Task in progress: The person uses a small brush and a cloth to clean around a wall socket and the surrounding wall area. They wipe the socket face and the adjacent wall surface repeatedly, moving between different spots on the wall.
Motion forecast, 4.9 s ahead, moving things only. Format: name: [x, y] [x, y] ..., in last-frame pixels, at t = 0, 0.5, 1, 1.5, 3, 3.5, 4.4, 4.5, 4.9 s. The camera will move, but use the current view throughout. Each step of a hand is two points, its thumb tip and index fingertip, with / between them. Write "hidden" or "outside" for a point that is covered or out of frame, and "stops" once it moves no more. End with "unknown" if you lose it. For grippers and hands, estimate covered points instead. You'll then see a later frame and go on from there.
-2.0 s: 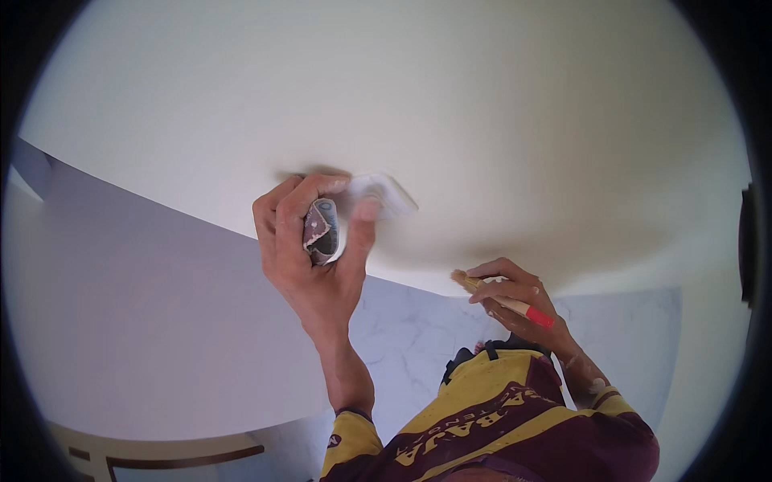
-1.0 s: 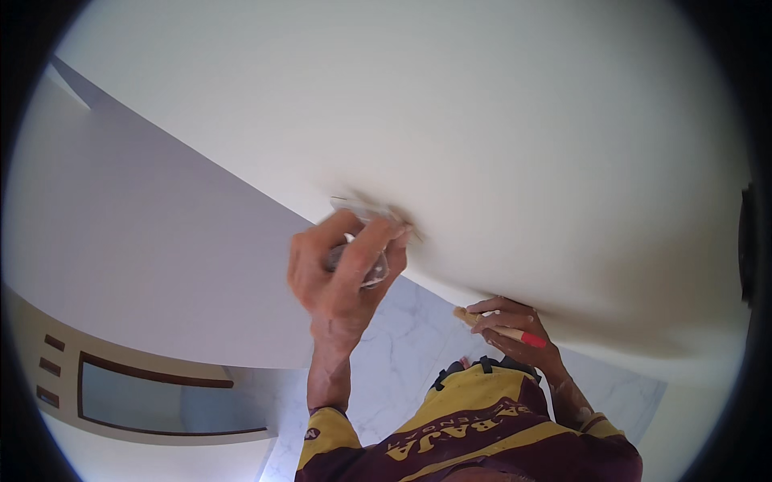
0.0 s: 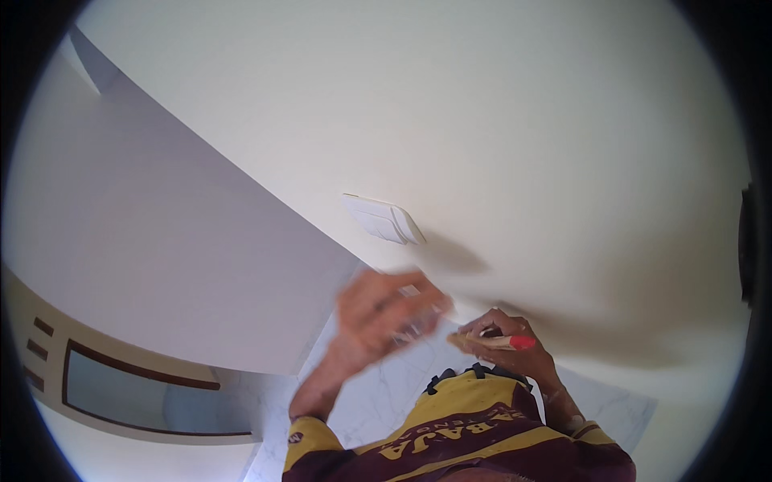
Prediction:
small wooden paintbrush with red tip: [490, 343] [400, 349] [426, 344] [443, 348] [432, 350] [436, 351] stops
rolled gray sanding cloth: [413, 316] [369, 360] [411, 339] [428, 343] [416, 340] [423, 344] stops
left hand: [440, 314]/[440, 291] [405, 346]/[390, 330] [433, 335]/[430, 326] [447, 339]/[444, 331] [434, 334]/[431, 329] [441, 337]/[438, 332] [442, 335]/[439, 330] [441, 336]/[438, 331] [442, 328]/[438, 323]
right hand: [472, 353]/[470, 337] [476, 307]/[463, 278] [510, 213]/[489, 206] [512, 201]/[494, 188] [435, 203]/[426, 192] [427, 183]/[407, 172] [446, 137]/[434, 127] [477, 132]/[466, 118] [455, 195]/[443, 175]

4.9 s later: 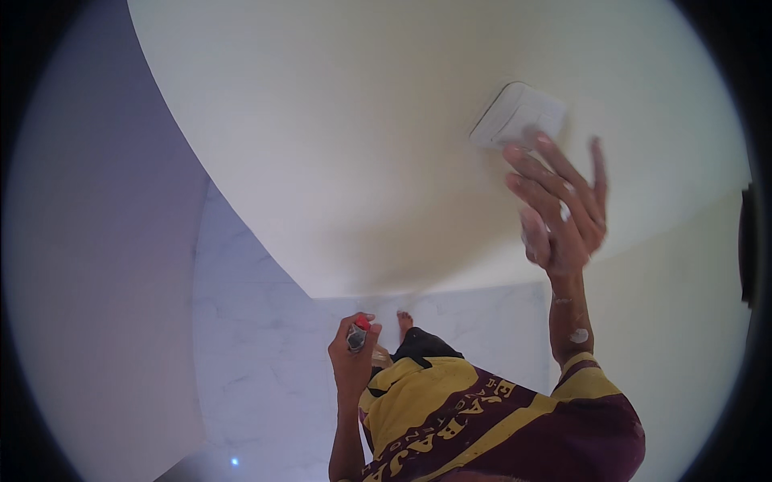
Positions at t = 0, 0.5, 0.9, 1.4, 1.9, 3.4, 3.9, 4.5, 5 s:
small wooden paintbrush with red tip: [374, 346] [402, 332] [561, 177] [624, 193] [388, 328] [228, 362] [304, 403] [366, 357] [367, 343]
rolled gray sanding cloth: [356, 339] [383, 347] [457, 283] [407, 314] [321, 355] [210, 355] [285, 400] [353, 358] [353, 341]
left hand: [376, 322]/[367, 315] [415, 329]/[401, 317] [477, 270]/[460, 261] [424, 297]/[422, 294] [339, 325]/[332, 315] [236, 360]/[234, 348] [305, 397]/[302, 389] [370, 353]/[366, 346] [370, 338]/[368, 330]
right hand: [518, 180]/[512, 149] [422, 350]/[408, 320] [545, 187]/[553, 158] [603, 181]/[601, 177] [389, 338]/[371, 331] [399, 329]/[392, 325] [390, 363]/[381, 369] [449, 304]/[447, 303] [450, 303]/[442, 303]

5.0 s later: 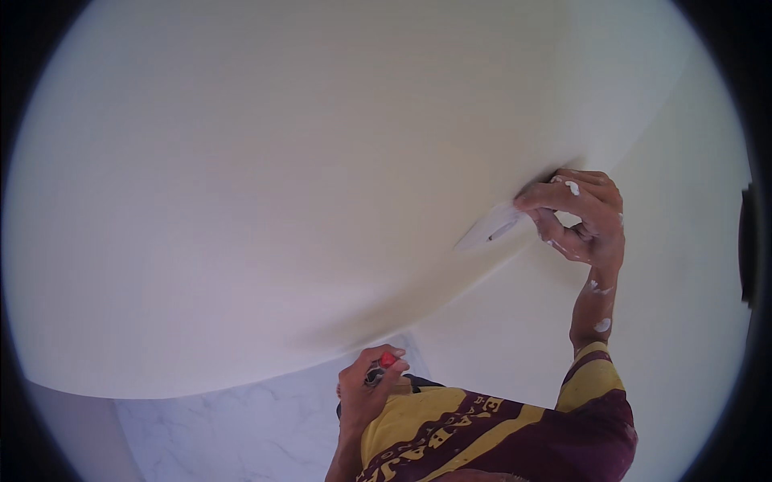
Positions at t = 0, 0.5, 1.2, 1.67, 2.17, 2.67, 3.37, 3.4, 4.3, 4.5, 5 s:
small wooden paintbrush with red tip: [396, 371] [388, 372] [402, 357] [410, 352] [402, 357] [401, 353] [406, 347] [403, 347] [407, 349] [406, 351] [432, 329]
rolled gray sanding cloth: [374, 375] [367, 368] [384, 353] [392, 348] [384, 352] [384, 348] [390, 342] [387, 342] [393, 341] [393, 341] [402, 326]
left hand: [400, 363]/[393, 352] [394, 363]/[391, 354] [409, 349]/[405, 341] [414, 345]/[411, 338] [407, 348]/[404, 340] [408, 345]/[405, 337] [413, 339]/[410, 330] [412, 338]/[409, 330] [417, 341]/[414, 335] [416, 340]/[414, 335] [432, 323]/[427, 309]
right hand: [530, 210]/[526, 199] [540, 234]/[538, 224] [540, 231]/[535, 215] [542, 231]/[538, 215] [544, 224]/[541, 223] [544, 222]/[540, 220] [556, 223]/[548, 218] [557, 224]/[549, 219] [553, 241]/[546, 224] [547, 243]/[538, 228] [509, 276]/[518, 261]

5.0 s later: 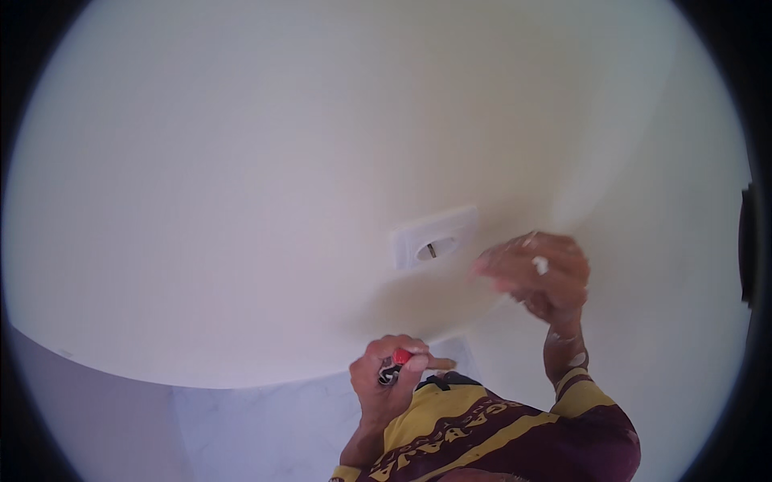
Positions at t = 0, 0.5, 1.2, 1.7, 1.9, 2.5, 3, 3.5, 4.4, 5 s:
small wooden paintbrush with red tip: [422, 361] [402, 365] [400, 360] [401, 369] [399, 369] [396, 371] [392, 369] [395, 368] [398, 371] [394, 410]
rolled gray sanding cloth: [388, 372] [374, 369] [372, 357] [374, 367] [371, 366] [370, 367] [366, 364] [368, 365] [372, 367] [367, 397]
left hand: [419, 355]/[408, 343] [398, 347]/[392, 343] [395, 338]/[392, 335] [397, 345]/[393, 343] [393, 347]/[390, 346] [392, 347]/[389, 344] [392, 347]/[386, 344] [390, 344]/[388, 342] [396, 347]/[392, 345] [418, 459]/[395, 444]
right hand: [479, 281]/[479, 267] [439, 228]/[425, 219] [481, 192]/[471, 182] [488, 207]/[481, 193] [477, 212]/[465, 198] [454, 224]/[443, 210] [446, 210]/[431, 192] [486, 202]/[463, 177] [453, 218]/[439, 204] [409, 395]/[386, 382]

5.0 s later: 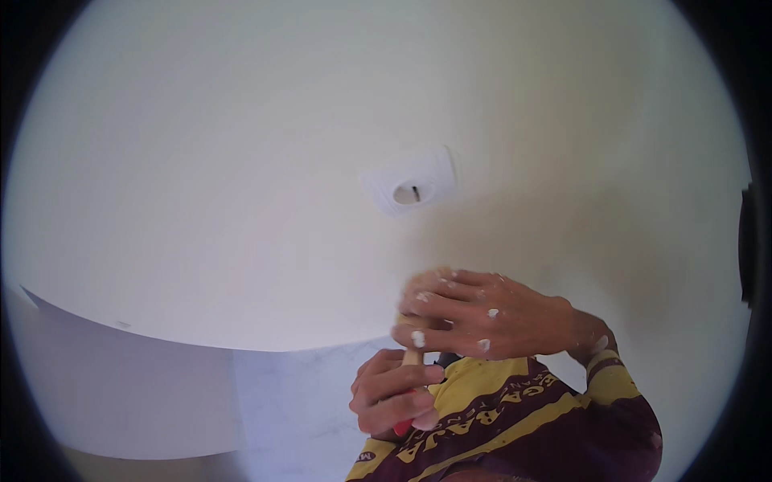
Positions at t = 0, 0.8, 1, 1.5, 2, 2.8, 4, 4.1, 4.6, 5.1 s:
small wooden paintbrush with red tip: [414, 355] [350, 320] [589, 201] [463, 293] [463, 317] [408, 337] [406, 309] [409, 308] [410, 306] [404, 308]
rolled gray sanding cloth: [405, 355] [398, 390] [391, 384] [419, 203] [392, 246] [392, 349] [380, 315] stops
left hand: [428, 407]/[408, 388] [413, 374]/[418, 371] [389, 363]/[386, 357] [443, 187]/[424, 169] [411, 220]/[398, 211] [406, 333]/[394, 329] [395, 297]/[390, 296] stops
right hand: [434, 346]/[409, 328] [348, 306]/[328, 297] [525, 145]/[526, 145] [453, 301]/[446, 292] [454, 327]/[454, 326] [431, 318]/[424, 303] [425, 203]/[414, 183] [425, 200]/[411, 182] [429, 169]/[424, 160] [429, 170]/[410, 159]

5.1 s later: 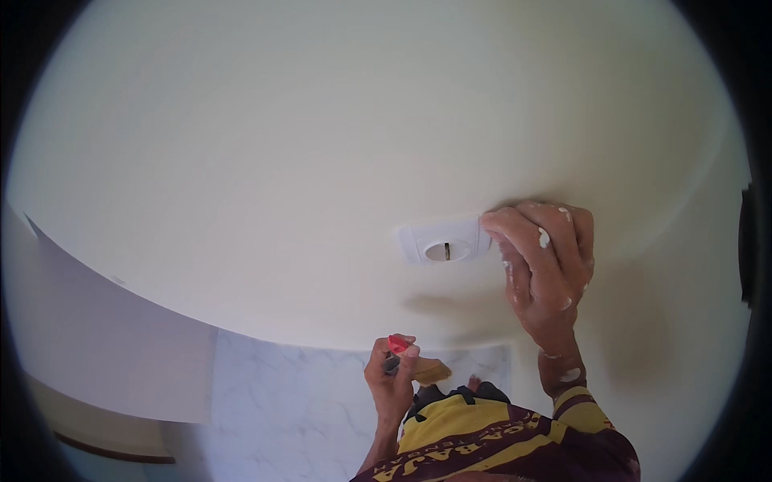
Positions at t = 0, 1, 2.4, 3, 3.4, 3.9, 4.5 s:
small wooden paintbrush with red tip: [417, 361] [417, 366] [412, 366] [422, 367] [419, 374] [423, 377] [425, 382]
rolled gray sanding cloth: [391, 364] [389, 368] [386, 363] [399, 363] [400, 365] [406, 368] [408, 374]
left hand: [412, 348]/[407, 345] [410, 351]/[405, 349] [407, 349]/[402, 346] [424, 357]/[419, 352] [425, 367]/[422, 358] [430, 370]/[428, 361] [430, 376]/[428, 369]
right hand: [506, 236]/[493, 222] [493, 232]/[490, 215] [485, 272]/[490, 249] [505, 272]/[501, 263] [639, 243]/[639, 225] [643, 238]/[633, 208] [654, 244]/[643, 220]

